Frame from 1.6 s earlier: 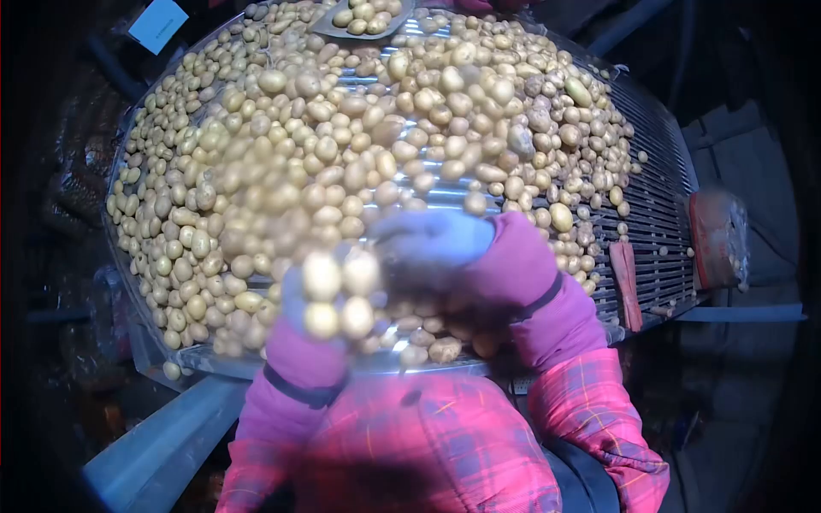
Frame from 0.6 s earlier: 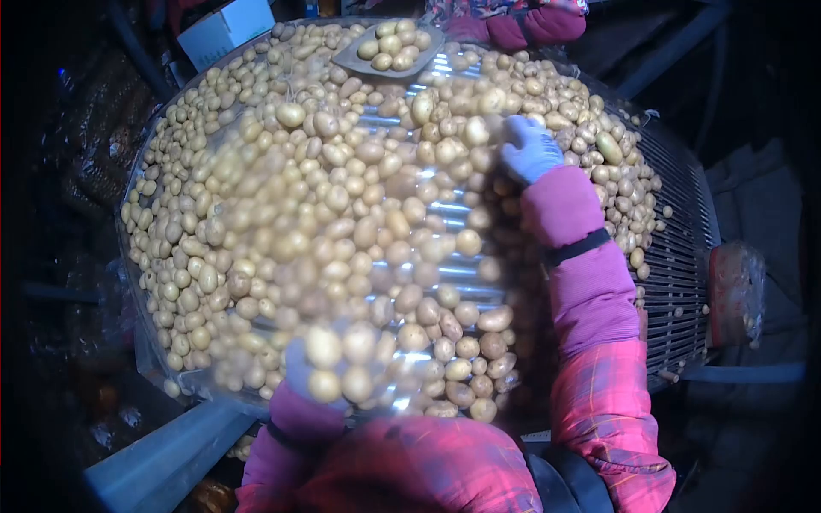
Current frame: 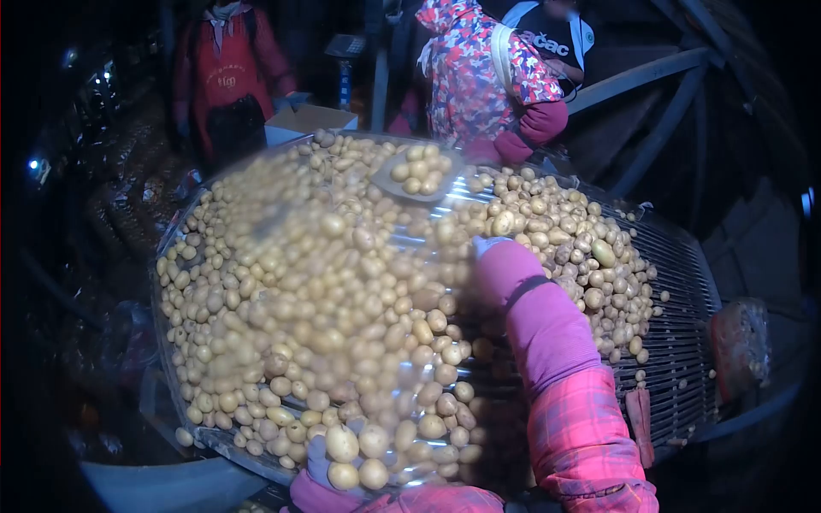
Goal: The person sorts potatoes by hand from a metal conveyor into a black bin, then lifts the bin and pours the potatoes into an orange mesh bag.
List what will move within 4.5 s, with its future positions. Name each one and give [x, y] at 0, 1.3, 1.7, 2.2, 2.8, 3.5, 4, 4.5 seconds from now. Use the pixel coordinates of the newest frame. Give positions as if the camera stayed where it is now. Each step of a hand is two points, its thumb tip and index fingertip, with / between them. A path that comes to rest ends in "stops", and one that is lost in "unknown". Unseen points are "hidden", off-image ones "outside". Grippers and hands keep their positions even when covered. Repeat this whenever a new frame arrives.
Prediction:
handful of four yellow potatoes: [358, 458] [377, 510] outside outside hidden hidden hidden hidden
oval yellow potato: hidden [401, 463] outside outside outside outside outside outside
brownish potato: hidden [434, 472] outside outside hidden hidden hidden hidden
left hand: [337, 440]/[351, 440] [325, 509]/[358, 483] outside outside outside outside unknown
right hand: [489, 269]/[485, 253] [415, 442]/[387, 453] outside/[350, 508] outside outside [294, 479]/[287, 473] [321, 484]/[296, 467] [313, 509]/[292, 503]

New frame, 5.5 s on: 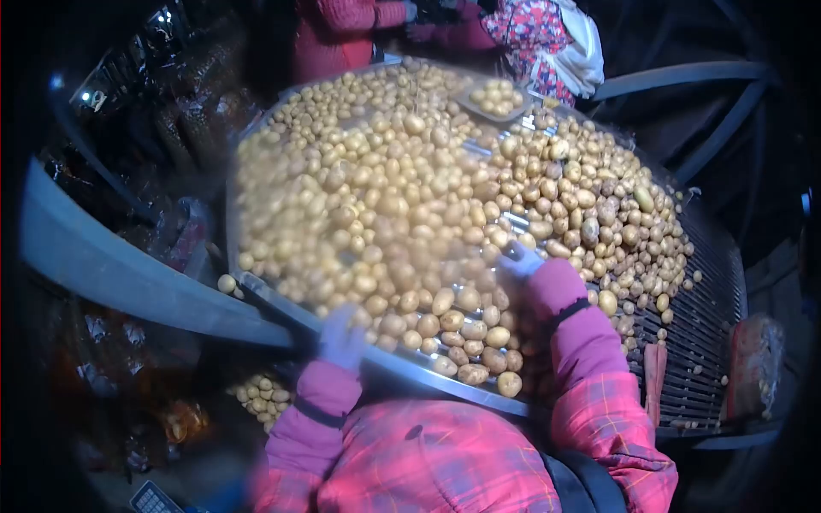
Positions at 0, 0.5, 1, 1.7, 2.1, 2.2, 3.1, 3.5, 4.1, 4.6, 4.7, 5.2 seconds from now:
round tan potato: hidden hidden hidden hidden hidden hidden [379, 317] [381, 328] [390, 333] [405, 336] [407, 336] [359, 345]
greenish oblong potato: hidden hidden hidden hidden hidden hidden hidden hidden hidden [426, 314] [428, 315] [378, 320]
small tan potato: hidden hidden hidden hidden hidden hidden hidden hidden hidden [538, 263] [538, 263] [518, 251]
left hand: [358, 327]/[350, 307] [385, 318]/[367, 286] [383, 319]/[367, 289] [384, 317]/[370, 293] [362, 291]/[357, 279] [350, 266]/[359, 264] [400, 319]/[394, 287] [399, 327]/[400, 300] [408, 331]/[408, 296] [418, 309]/[426, 300] [407, 299]/[426, 297] [342, 306]/[377, 299]
right hand: [495, 258]/[507, 235] [434, 207]/[461, 207] [458, 160]/[457, 147] [466, 198]/[464, 190] [393, 211]/[391, 201] [385, 222]/[385, 212] [472, 276]/[469, 252] [540, 307]/[547, 287] [517, 226]/[520, 217] [516, 280]/[510, 272] [503, 283]/[501, 274] [518, 247]/[522, 239]

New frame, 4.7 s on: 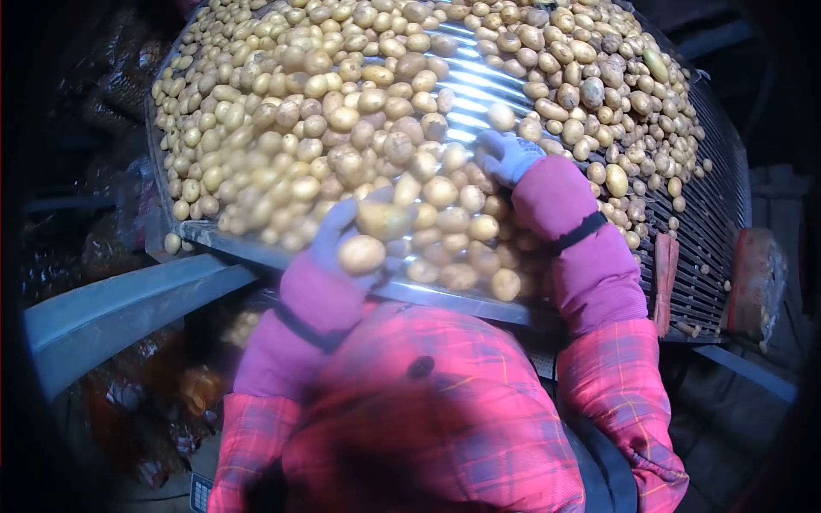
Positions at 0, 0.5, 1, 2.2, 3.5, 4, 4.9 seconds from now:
round tan potato: [362, 254] [305, 281] [292, 304] hidden hidden hidden hidden
greenish oblong potato: [385, 219] [321, 242] [290, 265] hidden hidden hidden hidden
small tan potato: [529, 130] [500, 113] [453, 121] hidden hidden hidden hidden
left hand: [350, 207]/[380, 193] [272, 238]/[315, 213] [258, 282]/[281, 252] [172, 354]/[175, 347] [301, 159]/[287, 153] [303, 179]/[298, 164] [308, 283]/[347, 264]
right hand: [485, 156]/[481, 144] [500, 108]/[504, 99] [443, 94]/[432, 82] [295, 376]/[291, 367] [439, 296]/[441, 272] [439, 292]/[445, 275] [539, 205]/[533, 181]

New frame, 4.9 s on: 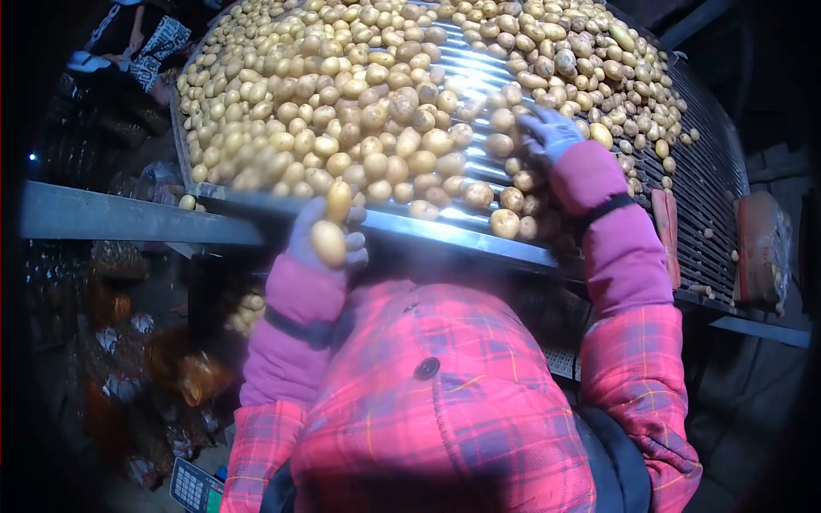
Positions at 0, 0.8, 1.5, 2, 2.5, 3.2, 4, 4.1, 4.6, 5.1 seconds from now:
pair of oval yellow potatoes: [332, 227] [413, 209] [417, 211] [405, 213] [396, 217] [202, 294] hidden hidden hidden hidden
left hand: [315, 199]/[352, 184] [399, 178]/[429, 177] [403, 180]/[435, 179] [391, 186]/[418, 186] [377, 188]/[408, 191] [186, 284]/[184, 283] [386, 198]/[412, 203] [439, 201]/[451, 200] [479, 173]/[492, 183] [493, 152]/[517, 158]
right hand: [526, 144]/[518, 124] [548, 153]/[537, 128] [557, 222]/[574, 178] [556, 171]/[556, 151] [453, 151]/[446, 124] [345, 242]/[311, 210] [594, 191]/[602, 174] [625, 199]/[637, 185] [608, 135]/[606, 122] [597, 127]/[593, 115]

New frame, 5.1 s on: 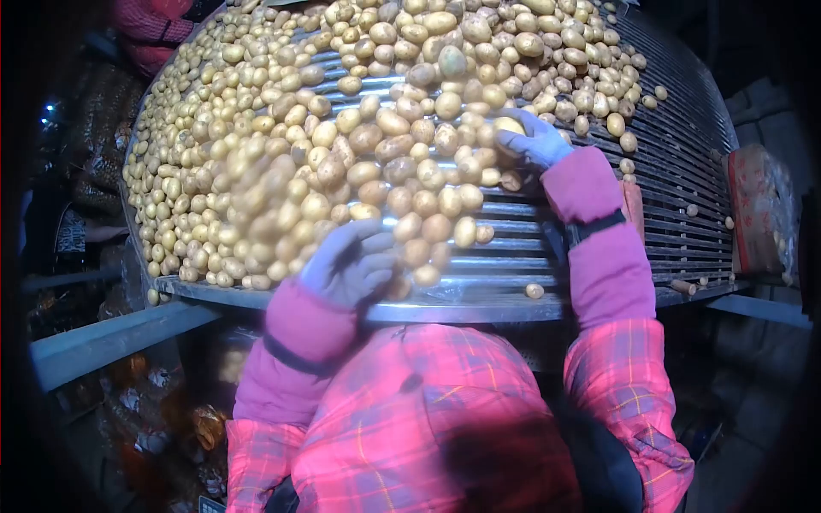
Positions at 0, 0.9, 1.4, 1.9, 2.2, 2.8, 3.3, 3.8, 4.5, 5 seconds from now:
large yellow potato: [508, 128] [342, 239] [314, 254] [323, 275] [290, 289] [290, 287] [291, 288] [291, 288] [296, 288] [250, 323]
pale greenish potato: hidden hidden hidden [304, 230] [264, 257] [265, 259] [267, 259] [266, 258] [271, 260] [227, 300]
left hand: [338, 231]/[374, 223] [368, 250]/[360, 204] [331, 256]/[311, 222] [271, 230]/[313, 209] [237, 263]/[273, 234] [239, 264]/[273, 236] [238, 263]/[273, 237] [237, 266]/[273, 237] [242, 264]/[276, 234] [209, 303]/[230, 270]
right hand: [499, 134]/[499, 115] [376, 198]/[401, 137] [428, 72]/[437, 42] [382, 137]/[384, 111] [455, 102]/[469, 73] [327, 144]/[324, 110] [411, 64]/[414, 47] [351, 110]/[358, 89] [335, 146]/[341, 128] [298, 112]/[294, 104]

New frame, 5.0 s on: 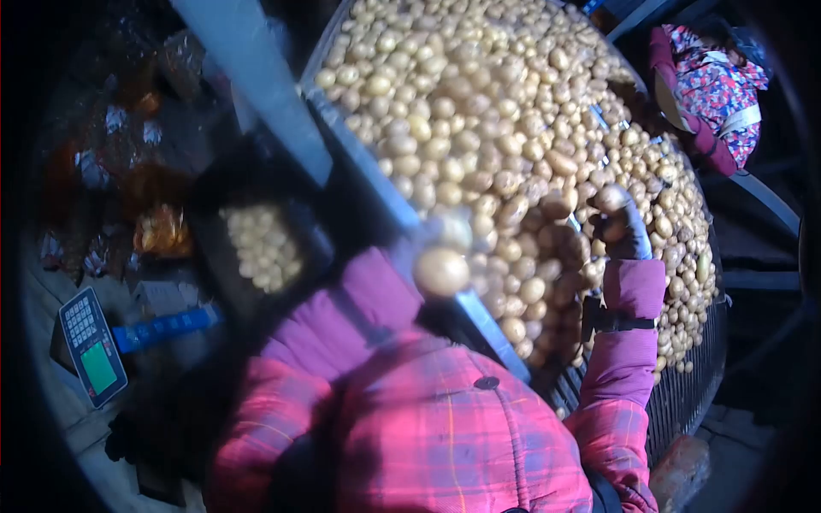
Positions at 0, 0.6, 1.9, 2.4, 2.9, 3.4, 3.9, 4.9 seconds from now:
large yellow potato: [441, 272] [226, 236] hidden hidden hidden hidden hidden hidden
pale greenish potato: [450, 233] [219, 206] hidden hidden hidden hidden hidden hidden
pair of tan potatoes: [612, 212] [252, 188] hidden hidden hidden hidden hidden hidden
left hand: [441, 219]/[474, 216] [192, 207]/[222, 188] [227, 157]/[229, 146] [136, 230]/[144, 226] [233, 200]/[245, 203] [458, 277]/[475, 246] [515, 339]/[550, 308] [481, 253]/[497, 218]
right hand: [612, 205]/[604, 188] [257, 149]/[247, 172] [343, 175]/[348, 142] [390, 199]/[384, 162] [368, 200]/[373, 156] [574, 368]/[600, 352] [551, 336]/[581, 323] [610, 412]/[630, 402]

